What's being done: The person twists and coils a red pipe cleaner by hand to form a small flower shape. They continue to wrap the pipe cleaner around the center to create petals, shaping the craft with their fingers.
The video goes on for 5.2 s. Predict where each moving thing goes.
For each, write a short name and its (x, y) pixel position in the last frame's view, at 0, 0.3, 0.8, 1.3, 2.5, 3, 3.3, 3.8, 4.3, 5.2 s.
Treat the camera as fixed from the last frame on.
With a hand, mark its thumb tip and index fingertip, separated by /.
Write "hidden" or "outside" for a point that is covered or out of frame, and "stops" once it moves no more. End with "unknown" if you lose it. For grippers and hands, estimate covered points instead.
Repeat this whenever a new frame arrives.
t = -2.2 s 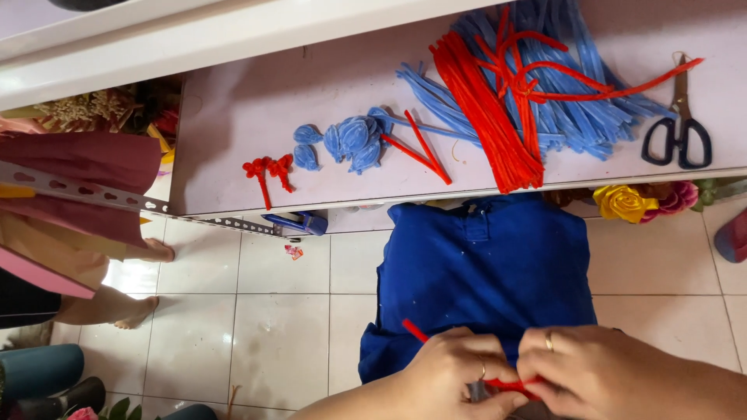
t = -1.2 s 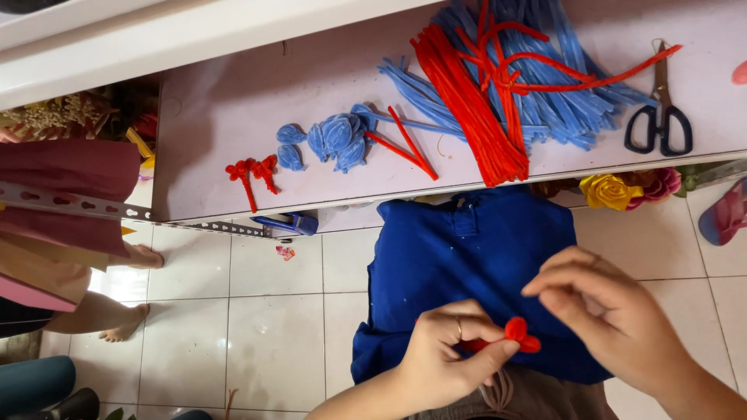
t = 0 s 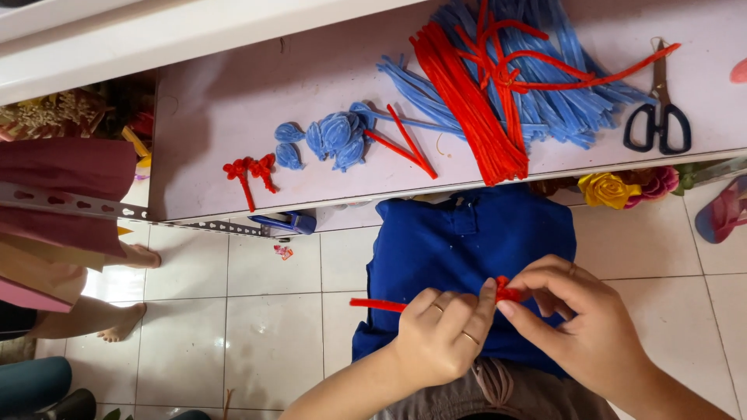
red pipe cleaner flower: (503, 293) (504, 290) (494, 282) (506, 403) (465, 288) (492, 313) (489, 313) (487, 309) (494, 318) (487, 293)
left hand: (489, 305)/(493, 283) (496, 294)/(493, 283) (479, 297)/(485, 274) (486, 418)/(498, 409) (466, 297)/(473, 297) (477, 307)/(485, 306) (481, 306)/(481, 290) (475, 300)/(477, 300) (488, 310)/(486, 295) (492, 278)/(481, 268)
right hand: (504, 306)/(509, 296) (505, 306)/(512, 305) (505, 291)/(504, 290) (506, 404)/(516, 413) (489, 316)/(482, 293) (510, 297)/(501, 299) (520, 321)/(511, 303) (527, 314)/(518, 307) (526, 324)/(530, 295) (513, 306)/(516, 291)

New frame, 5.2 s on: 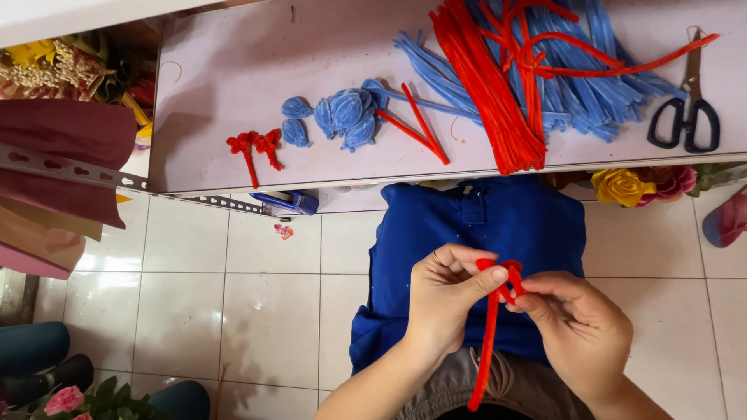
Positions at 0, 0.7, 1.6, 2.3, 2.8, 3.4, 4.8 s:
red pipe cleaner flower: (497, 286) (493, 287) (510, 277) (508, 282) (508, 278) (500, 280) (500, 302)
left hand: (504, 271)/(493, 260) (489, 264)/(492, 263) (506, 291)/(506, 257) (508, 293)/(505, 258) (505, 292)/(503, 269) (497, 277)/(492, 270) (490, 307)/(491, 300)
right hand: (523, 300)/(527, 286) (510, 299)/(506, 287) (526, 287)/(528, 287) (523, 292)/(517, 285) (520, 287)/(511, 291) (520, 288)/(519, 286) (518, 297)/(501, 284)

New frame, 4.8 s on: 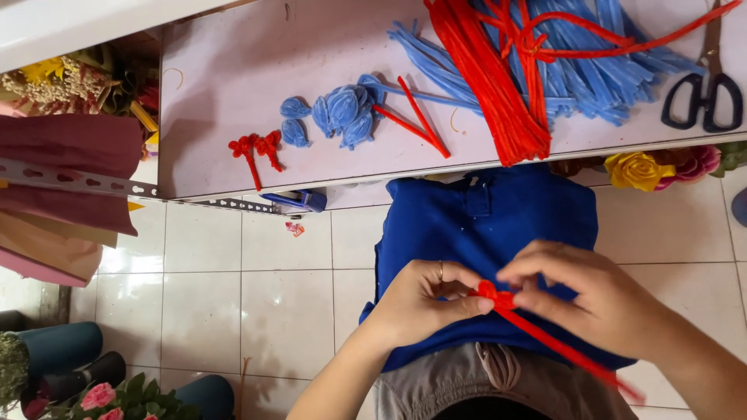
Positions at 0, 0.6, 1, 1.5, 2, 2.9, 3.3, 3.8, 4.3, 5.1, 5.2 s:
red pipe cleaner flower: (500, 301) (495, 304) (492, 287) (482, 273) (484, 291) (494, 284) (492, 272) (495, 267) (500, 263) (504, 285) (505, 287)
left hand: (489, 307)/(491, 299) (496, 314)/(497, 314) (485, 287)/(485, 284) (477, 281)/(473, 278) (490, 300)/(485, 296) (491, 288)/(483, 292) (493, 284)/(484, 290) (497, 278)/(491, 284) (495, 280)/(501, 279) (508, 298)/(503, 291) (508, 299)/(506, 294)
right hand: (518, 296)/(501, 283) (518, 335)/(506, 316) (499, 287)/(503, 292) (507, 275)/(505, 278) (508, 290)/(503, 284) (525, 275)/(521, 263) (513, 271)/(516, 268) (510, 282)/(518, 275) (508, 274)/(524, 267) (520, 286)/(517, 278) (518, 288)/(521, 289)

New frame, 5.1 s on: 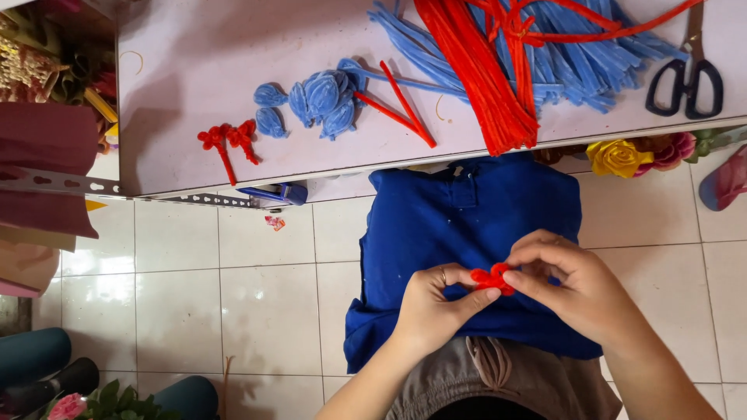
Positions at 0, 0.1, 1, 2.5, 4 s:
red pipe cleaner flower: (494, 279) (495, 280) (490, 267) (497, 311) (499, 349)
left hand: (498, 292)/(493, 285) (498, 293)/(496, 288) (476, 273)/(478, 271) (502, 320)/(491, 323) (491, 357)/(492, 353)
right hand: (509, 278)/(506, 271) (507, 281)/(510, 282) (512, 287)/(515, 262) (500, 299)/(504, 309) (495, 341)/(508, 348)

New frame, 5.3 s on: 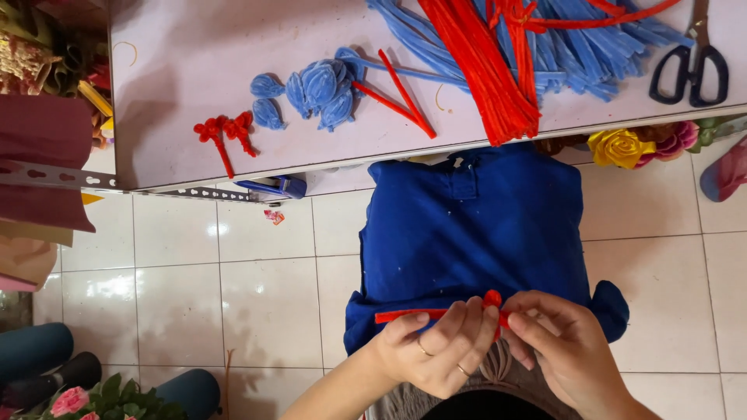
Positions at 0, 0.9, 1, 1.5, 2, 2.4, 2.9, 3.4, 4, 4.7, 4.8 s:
red pipe cleaner flower: (493, 306) (507, 311) (513, 326) (502, 337) (511, 338) (510, 318) (517, 330) (506, 345) (507, 342) (484, 287) (486, 290)
left hand: (475, 344)/(495, 311) (502, 322)/(507, 318) (502, 316)/(510, 317) (511, 346)/(507, 343) (515, 347)/(506, 341) (492, 357)/(506, 325) (495, 323)/(511, 324) (509, 352)/(506, 356) (510, 351)/(505, 355) (488, 296)/(479, 293) (488, 300)/(482, 290)
right hand: (512, 316)/(502, 315) (517, 321)/(513, 329) (523, 333)/(524, 334) (516, 336)/(513, 343) (524, 325)/(524, 339) (526, 330)/(522, 330) (524, 331)/(523, 327) (514, 343)/(521, 348) (520, 330)/(509, 332) (489, 307)/(485, 297) (498, 305)/(493, 301)

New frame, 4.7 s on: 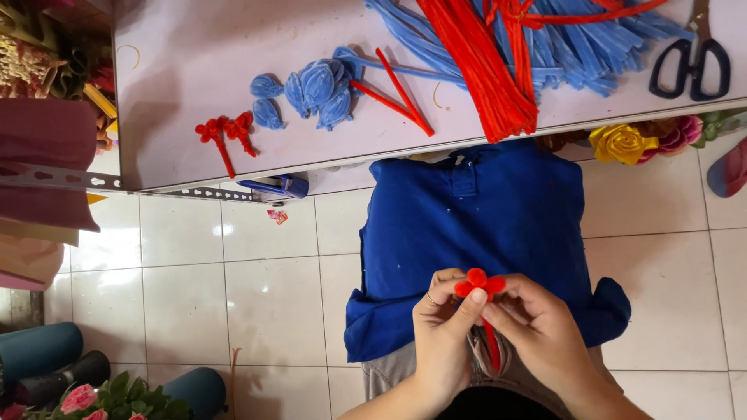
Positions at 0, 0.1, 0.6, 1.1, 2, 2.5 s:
red pipe cleaner flower: (480, 286) (481, 288) (492, 290) (493, 273) (498, 292) (492, 286)
left hand: (483, 294)/(474, 291) (483, 298)/(476, 289) (497, 301)/(495, 288) (489, 276)/(487, 269) (500, 296)/(499, 289) (468, 264)/(487, 264)
right hand: (485, 305)/(481, 295) (493, 303)/(488, 299) (514, 301)/(502, 288) (519, 272)/(518, 269) (496, 296)/(508, 312) (505, 297)/(497, 302)

